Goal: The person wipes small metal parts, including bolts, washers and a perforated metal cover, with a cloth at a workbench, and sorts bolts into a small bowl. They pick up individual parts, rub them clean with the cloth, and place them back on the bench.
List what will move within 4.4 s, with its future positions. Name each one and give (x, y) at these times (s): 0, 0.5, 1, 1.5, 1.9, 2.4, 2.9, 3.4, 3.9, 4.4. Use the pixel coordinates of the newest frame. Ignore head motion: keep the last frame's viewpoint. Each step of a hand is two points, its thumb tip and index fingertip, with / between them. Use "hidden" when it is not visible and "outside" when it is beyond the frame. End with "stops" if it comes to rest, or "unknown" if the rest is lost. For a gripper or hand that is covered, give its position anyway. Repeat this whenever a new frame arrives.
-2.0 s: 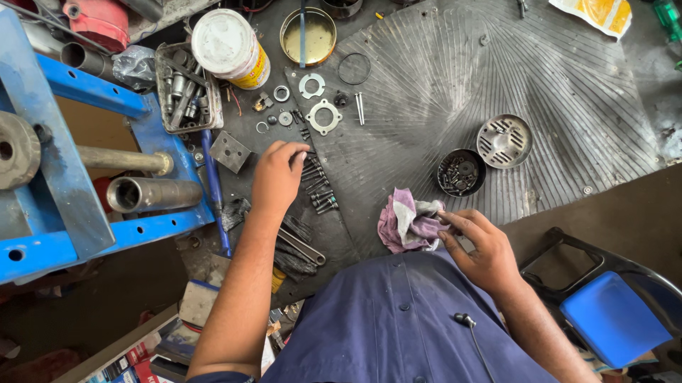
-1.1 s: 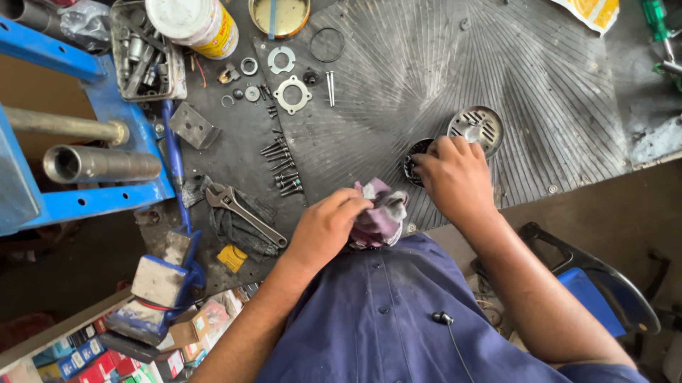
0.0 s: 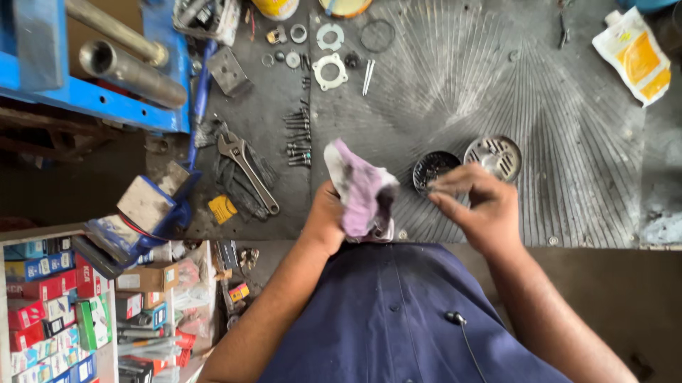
purple and white cloth: (362, 194) (389, 221) (394, 208) (399, 211) (398, 207) (392, 205) (394, 203) (364, 180) (365, 184) (390, 206)
small dark bolt: (426, 189) hidden hidden hidden hidden hidden hidden (428, 196) (419, 205) (408, 209)
left hand: (374, 192)/(382, 178) (405, 220)/(410, 211) (405, 208)/(410, 199) (394, 213)/(394, 208) (400, 210)/(405, 197) (394, 206)/(396, 189) (397, 206)/(399, 187) (368, 181)/(367, 161) (348, 175)/(360, 158) (399, 214)/(407, 200)
right hand: (431, 199)/(438, 191) (420, 232)/(422, 217) (423, 211)/(424, 194) (413, 219)/(416, 203) (414, 213)/(418, 196) (413, 214)/(417, 199) (411, 211)/(418, 193) (428, 209)/(434, 196) (422, 215)/(429, 204) (413, 220)/(416, 207)

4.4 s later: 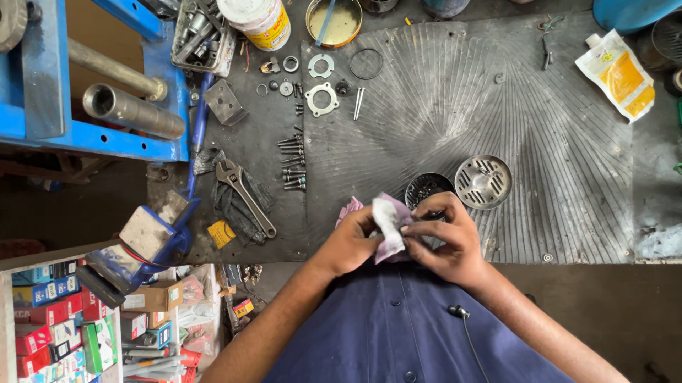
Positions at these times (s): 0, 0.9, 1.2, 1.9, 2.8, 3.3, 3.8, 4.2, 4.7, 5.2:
purple and white cloth: (386, 226) (371, 216) (380, 222) (360, 236) (359, 238) (373, 231) (372, 223) (373, 219) (368, 207) (377, 220)
small dark bolt: (402, 230) (396, 226) hidden hidden hidden hidden hidden hidden (388, 222) (387, 224)
left hand: (395, 233)/(403, 219) (363, 202)/(370, 198) (386, 230)/(390, 215) (362, 240)/(368, 238) (360, 249)/(370, 245) (376, 237)/(384, 232) (376, 227)/(381, 219) (375, 217)/(382, 213) (374, 220)/(376, 201) (377, 211)/(376, 220)
right hand: (408, 240)/(409, 228) (400, 232)/(403, 220) (396, 234)/(397, 223) (369, 249)/(373, 233) (371, 265)/(370, 248) (393, 244)/(397, 229) (391, 236)/(390, 220) (388, 231)/(392, 217) stops

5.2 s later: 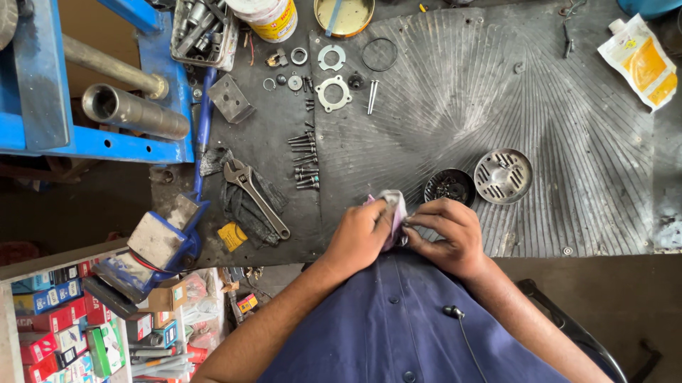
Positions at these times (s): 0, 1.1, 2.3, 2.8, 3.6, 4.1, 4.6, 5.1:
purple and white cloth: (391, 216) (376, 212) (376, 212) (376, 212) (377, 212) (372, 208) (394, 229) (366, 185)
small dark bolt: (404, 221) (305, 121) (307, 127) stops
left hand: (392, 207)/(391, 217) (307, 114)/(302, 107) (306, 123)/(309, 116) (358, 161)/(359, 151) (358, 187)/(360, 189) (353, 194)/(337, 169) (388, 186)/(386, 164) (437, 192)/(425, 197)
right hand: (408, 228)/(414, 217) (402, 205)/(403, 179) (497, 168)/(502, 156) (456, 203)/(463, 194) (442, 204)/(444, 188) (447, 204)/(452, 195) (484, 201)/(494, 192) (453, 215)/(460, 204)

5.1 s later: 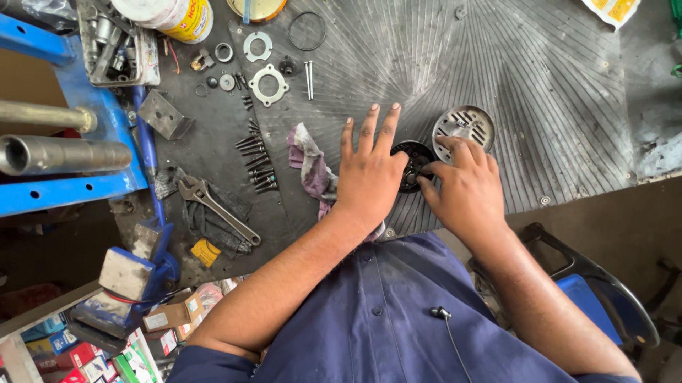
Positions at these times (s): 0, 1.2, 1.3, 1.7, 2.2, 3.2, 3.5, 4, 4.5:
purple and white cloth: (315, 170) (315, 170) (315, 170) (318, 190) (324, 218) (358, 221) (368, 211) (362, 208) (349, 198)
short dark screw: hidden (359, 225) (348, 228) (300, 216) hidden hidden hidden hidden hidden
left hand: (400, 162)/(390, 170) (339, 237)/(342, 230) (333, 241)/(335, 229) (292, 212)/(294, 205) (333, 231)/(336, 221) (371, 227)/(376, 224) (357, 210)/(360, 202) (343, 215)/(342, 206) (261, 150)/(238, 167)
right hand: (421, 183)/(427, 170) (369, 233)/(373, 220) (356, 238)/(356, 224) (319, 180)/(327, 155) (342, 243)/(334, 227) (376, 221)/(373, 209) (379, 191)/(367, 189) (367, 172)/(359, 176) (362, 215)/(377, 204)

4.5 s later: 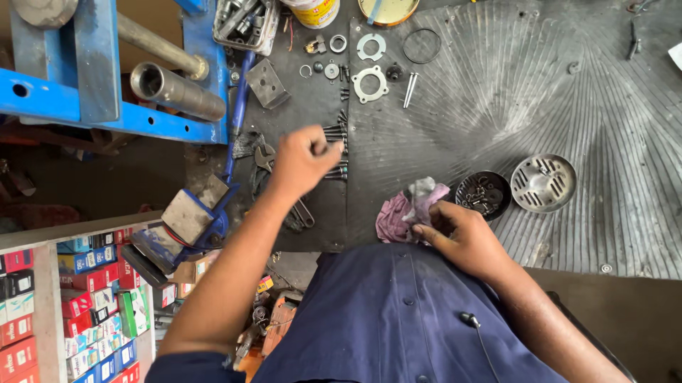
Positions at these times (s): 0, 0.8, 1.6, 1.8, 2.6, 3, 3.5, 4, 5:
small dark round plate with tabs: hidden hidden hidden hidden hidden hidden (496, 206) (449, 208) (479, 201)
left hand: (343, 143)/(318, 152) (356, 86)/(356, 56) (352, 79)/(351, 54) (350, 80)/(339, 59) (427, 223)/(417, 208) (423, 214)/(411, 203) (425, 191)/(428, 177) (441, 219)/(442, 196) (401, 205)/(407, 198)
right hand: (417, 231)/(433, 225) (408, 235)/(420, 223) (413, 240)/(411, 219) (477, 223)/(480, 198) (491, 213)/(503, 195) (491, 212)/(494, 201) (499, 214)/(499, 195) (455, 221)/(451, 206) (457, 192)/(460, 183)

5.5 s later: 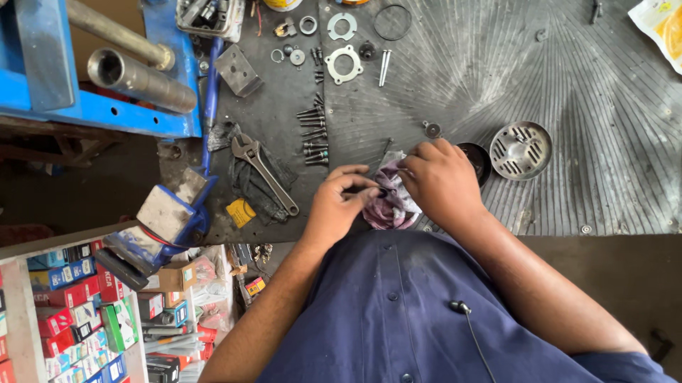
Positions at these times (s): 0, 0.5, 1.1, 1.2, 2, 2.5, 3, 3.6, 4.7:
purple and white cloth: (391, 196) (421, 205) (387, 218) (386, 219) (386, 216) (388, 208) (388, 210) (383, 213) (421, 216)
small metal washer: (379, 190) (408, 217) hidden hidden hidden (398, 205) hidden hidden hidden
left hand: (378, 190)/(376, 183) (398, 217)/(401, 205) (382, 225)/(389, 212) (387, 227)/(392, 221) (398, 218)/(398, 218) (398, 210)/(388, 218) (383, 206)/(387, 198) (381, 167)/(381, 161) (434, 133)/(432, 122)
right hand: (399, 175)/(402, 165) (442, 186)/(440, 177) (391, 223)/(392, 222) (392, 217)/(395, 227) (392, 207)/(393, 217) (398, 202)/(392, 215) (395, 206)/(390, 216) (404, 229)/(404, 222) (431, 208)/(414, 191)

